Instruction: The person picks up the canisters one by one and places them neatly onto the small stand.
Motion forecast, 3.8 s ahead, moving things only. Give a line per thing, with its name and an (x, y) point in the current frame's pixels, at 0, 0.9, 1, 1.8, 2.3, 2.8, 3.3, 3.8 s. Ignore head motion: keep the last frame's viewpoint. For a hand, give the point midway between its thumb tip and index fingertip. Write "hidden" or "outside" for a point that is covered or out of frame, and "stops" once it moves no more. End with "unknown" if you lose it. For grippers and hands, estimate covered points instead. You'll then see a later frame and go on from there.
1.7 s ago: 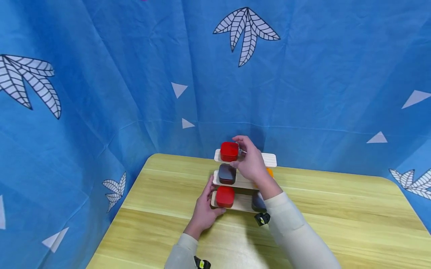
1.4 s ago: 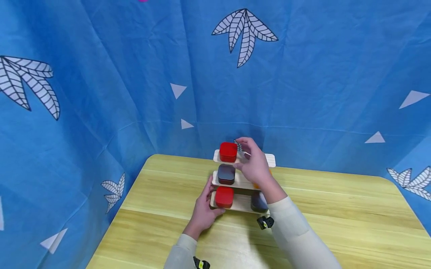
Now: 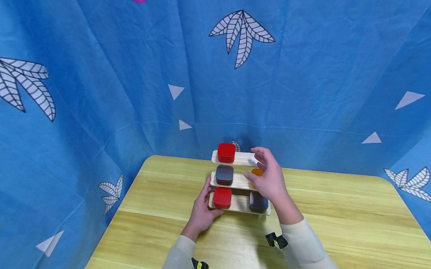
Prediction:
right hand: (249, 161) (259, 166) (260, 167) (272, 175) (277, 180) (284, 187) (291, 191) (298, 195)

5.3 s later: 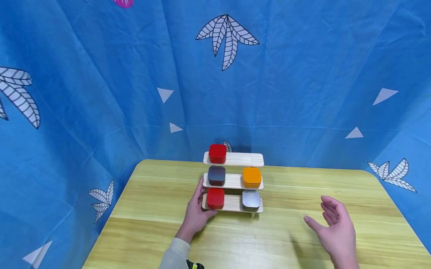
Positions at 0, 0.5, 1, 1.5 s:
right hand: (312, 206) (320, 210) (337, 217) (349, 224)

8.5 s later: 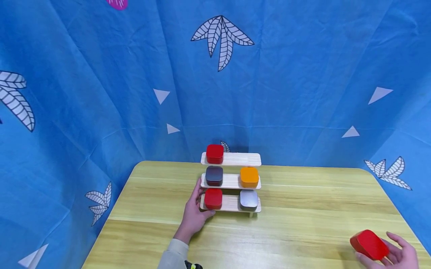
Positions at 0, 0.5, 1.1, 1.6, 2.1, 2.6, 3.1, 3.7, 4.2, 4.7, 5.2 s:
red square canister: (369, 244) (366, 238) (360, 228) (356, 222) (353, 218) (346, 211) (339, 205) (330, 196) (327, 193) (322, 189) (316, 186)
right hand: (371, 235) (370, 231) (365, 221) (360, 216) (354, 212) (347, 206) (340, 200) (331, 191) (329, 189) (323, 185) (317, 182)

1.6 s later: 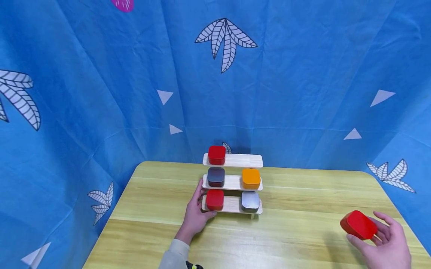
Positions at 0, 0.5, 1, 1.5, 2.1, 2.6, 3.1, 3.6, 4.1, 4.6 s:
red square canister: (358, 225) (355, 220) (349, 213) (341, 207) (332, 198) (329, 195) (324, 191) (318, 188) (310, 183) (303, 180)
right hand: (362, 218) (357, 215) (349, 209) (343, 202) (334, 193) (331, 191) (325, 187) (319, 184) (311, 180) (305, 177)

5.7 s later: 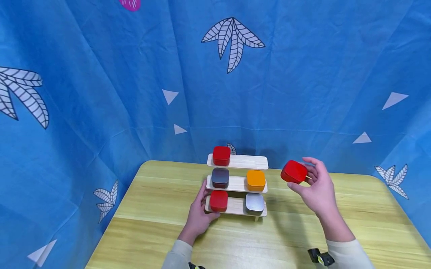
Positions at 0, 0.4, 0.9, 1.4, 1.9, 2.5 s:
red square canister: (294, 172) (287, 168) (279, 165) (271, 162) (262, 160) (258, 158)
right hand: (296, 170) (289, 167) (280, 163) (272, 160) (264, 158) (259, 156)

